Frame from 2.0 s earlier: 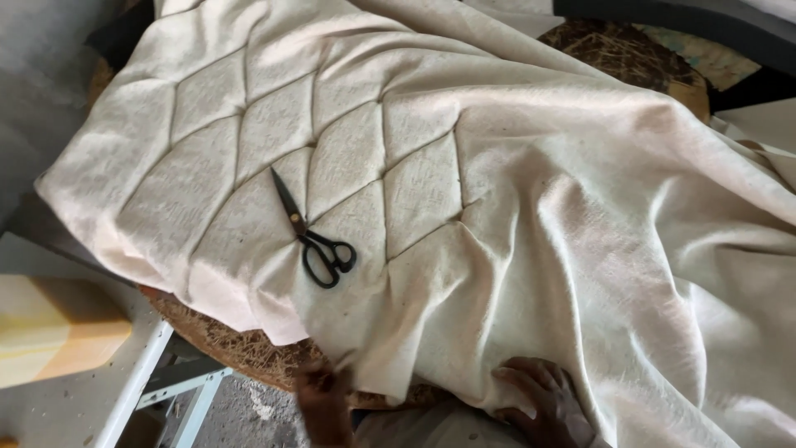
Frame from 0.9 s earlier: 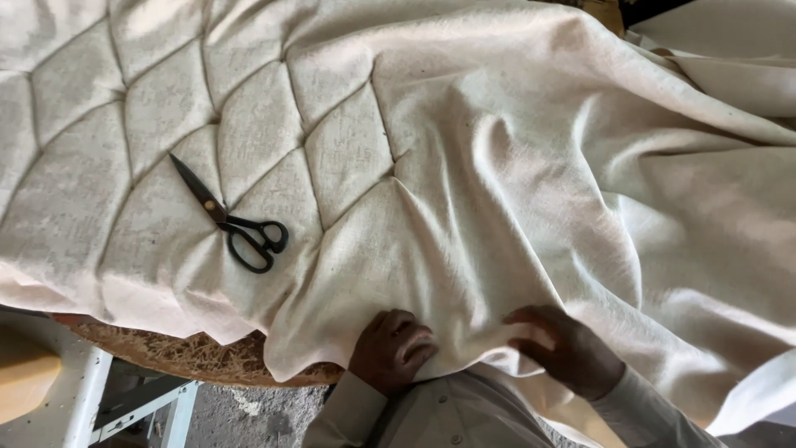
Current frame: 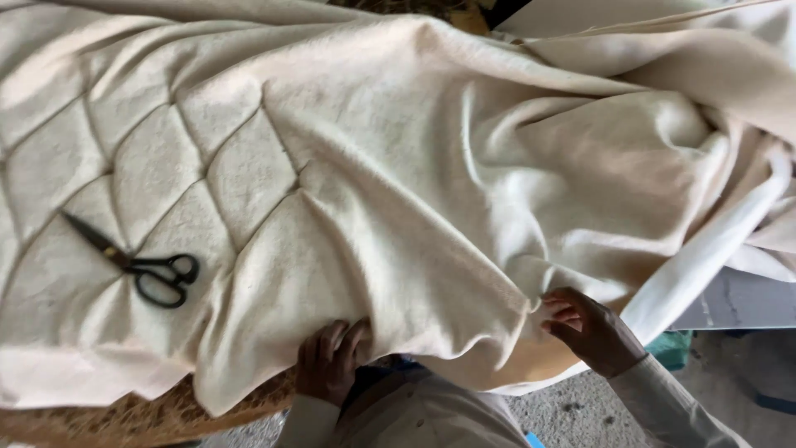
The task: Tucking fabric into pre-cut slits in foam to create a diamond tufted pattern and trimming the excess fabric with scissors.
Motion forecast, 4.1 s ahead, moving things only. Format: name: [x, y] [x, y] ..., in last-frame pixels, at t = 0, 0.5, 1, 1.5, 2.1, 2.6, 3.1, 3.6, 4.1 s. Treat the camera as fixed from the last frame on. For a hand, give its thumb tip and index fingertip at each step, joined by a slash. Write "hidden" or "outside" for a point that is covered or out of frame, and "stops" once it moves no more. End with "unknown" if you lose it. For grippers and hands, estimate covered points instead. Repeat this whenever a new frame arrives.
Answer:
large cream upholstery fabric: [342, 193] [349, 192] [324, 186] [303, 169] [311, 162] [310, 175] [313, 177] [315, 165] [316, 170]
left hand: [349, 338]/[362, 323] [351, 335]/[364, 324] [349, 344]/[360, 332] [356, 324]/[350, 330] [309, 212]/[308, 218] [302, 234]/[324, 230] [323, 241]/[318, 235] [315, 234]/[316, 227] [316, 236]/[316, 230]
right hand: [545, 326]/[545, 300] [646, 327]/[658, 317] [654, 280]/[660, 269] [327, 230]/[321, 216] [337, 257]/[327, 225] [324, 245]/[327, 224] [330, 238]/[338, 229] [321, 225]/[334, 218] [335, 248]/[334, 234]

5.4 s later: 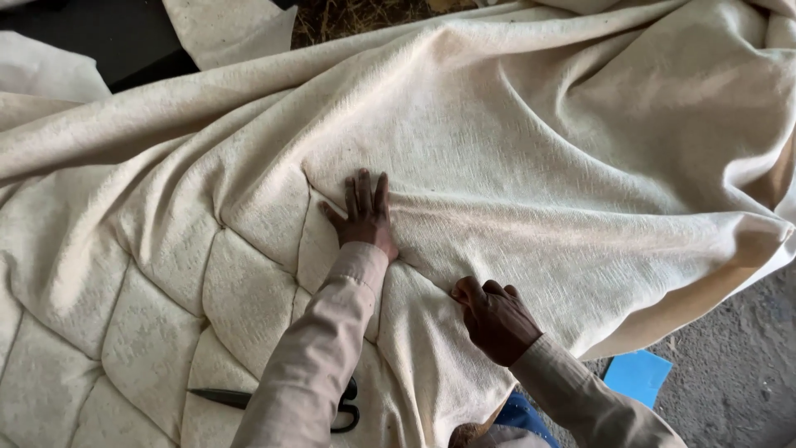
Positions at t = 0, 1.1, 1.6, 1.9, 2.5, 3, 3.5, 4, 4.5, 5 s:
black scissors: [245, 401] [294, 403] [321, 441] [462, 379] [528, 289] [500, 283] [569, 340] [520, 302] [615, 359] [623, 330]
large cream upholstery fabric: [410, 230] [409, 256] [409, 256] [409, 256] [401, 224] [401, 233] [410, 236] [410, 239] [416, 239] [419, 242]
left hand: [384, 246]/[382, 177] [313, 420]/[306, 383] [353, 445]/[357, 426] [366, 345]/[343, 348] [389, 248]/[354, 187] [377, 240]/[355, 189] [375, 236]/[355, 192] [377, 236]/[358, 192] [389, 234]/[358, 192] [607, 398]/[570, 329]
right hand: [465, 307]/[460, 298] [497, 388]/[486, 385] [436, 417]/[418, 421] unknown

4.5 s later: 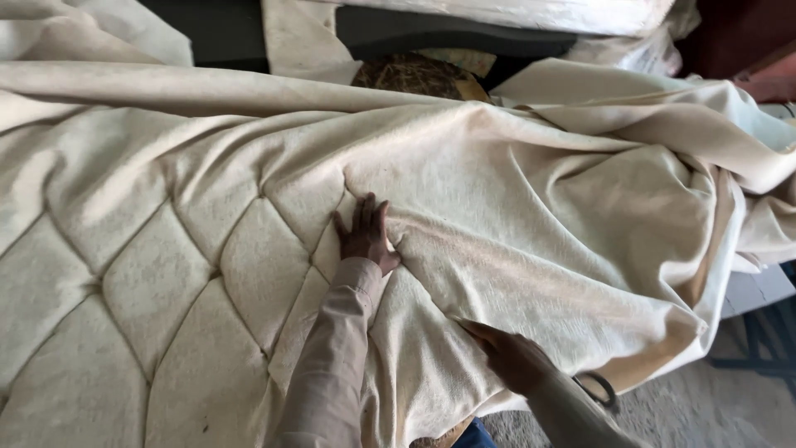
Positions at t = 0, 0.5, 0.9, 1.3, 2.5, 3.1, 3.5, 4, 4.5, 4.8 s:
black scissors: [572, 381] [567, 351] [521, 328] [523, 199] [373, 147] [369, 155] [333, 107] [418, 95] [524, 179] [525, 184]
large cream upholstery fabric: [423, 251] [429, 250] [429, 250] [428, 247] [410, 243] [400, 235] [401, 237] [398, 226] [404, 229] [420, 228]
left hand: [399, 243]/[384, 201] [573, 382]/[545, 335] [580, 375]/[574, 383] [506, 345]/[477, 317] [477, 314]/[455, 307] [438, 262]/[413, 253] [441, 264]/[414, 252] [405, 249]/[400, 237] [389, 223]/[371, 197] [402, 225]/[386, 199]
right hand: [482, 337]/[460, 320] [596, 294]/[577, 296] [573, 328]/[582, 254] [516, 186]/[489, 192] [348, 140]/[345, 153] [342, 139]/[340, 157] [307, 96]/[306, 115] [386, 70]/[382, 91] [508, 182]/[514, 169] [528, 164]/[529, 156]

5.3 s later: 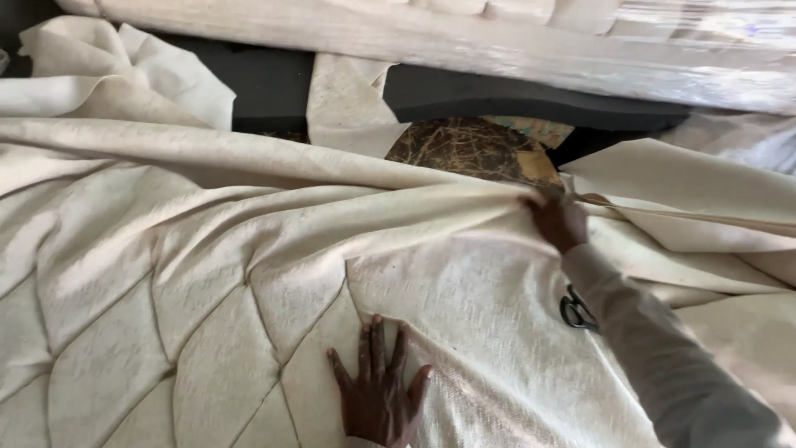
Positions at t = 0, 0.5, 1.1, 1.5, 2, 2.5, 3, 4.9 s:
large cream upholstery fabric: [429, 342] [423, 332] [428, 321] [417, 378] [419, 395] [425, 357] [428, 313] [425, 298]
left hand: [431, 366]/[402, 324] [434, 364]/[410, 322] [457, 376]/[446, 333] outside/[542, 424] outside [445, 410]/[441, 383] [462, 351]/[445, 328] unknown
right hand: [520, 198]/[528, 191] [489, 130]/[497, 104] [472, 225]/[481, 187] [541, 431]/[534, 402] outside/[585, 430] outside/[575, 424] [486, 300]/[502, 275] [506, 208]/[497, 187]

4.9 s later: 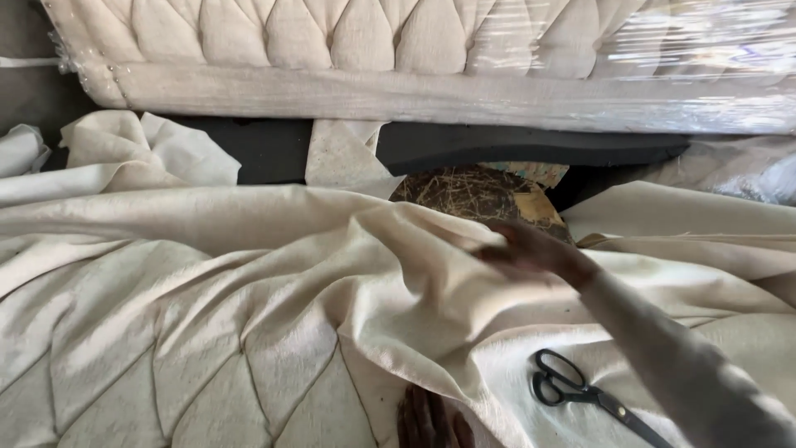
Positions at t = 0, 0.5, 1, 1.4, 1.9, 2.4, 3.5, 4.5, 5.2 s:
large cream upholstery fabric: [417, 361] [407, 387] [396, 417] [395, 362] [380, 407] [380, 393] [383, 386] [391, 402] [387, 403]

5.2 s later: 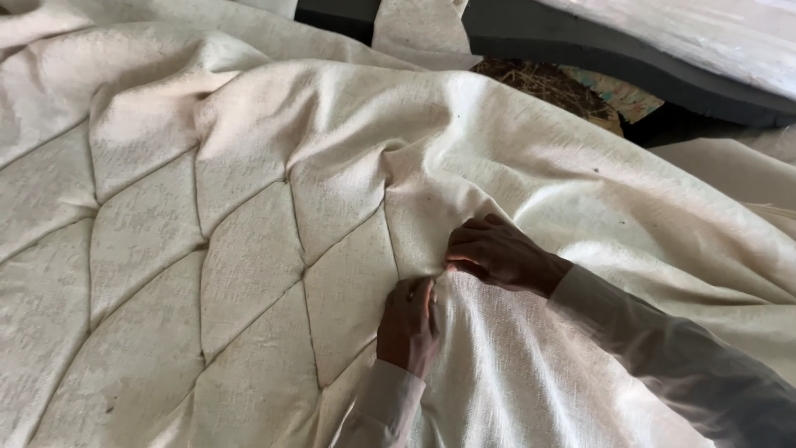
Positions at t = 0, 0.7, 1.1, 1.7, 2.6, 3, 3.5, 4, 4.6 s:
large cream upholstery fabric: [420, 268] [423, 268] [418, 267] [415, 280] [429, 252] [431, 253] [432, 253] [422, 262] [421, 244]
left hand: [427, 293]/[430, 280] [417, 310]/[424, 290] [400, 284]/[388, 241] [398, 304]/[402, 236] [441, 273]/[436, 271] [431, 273]/[435, 264] [437, 285]/[432, 278] [446, 312]/[425, 279] [476, 263]/[461, 244]
right hand: [447, 272]/[445, 267] [459, 244]/[447, 257] [444, 256]/[452, 246] [452, 239]/[446, 231] [498, 227]/[503, 227] [503, 218]/[510, 216] [467, 246]/[474, 208] [463, 231]/[479, 189] [463, 225]/[486, 172]

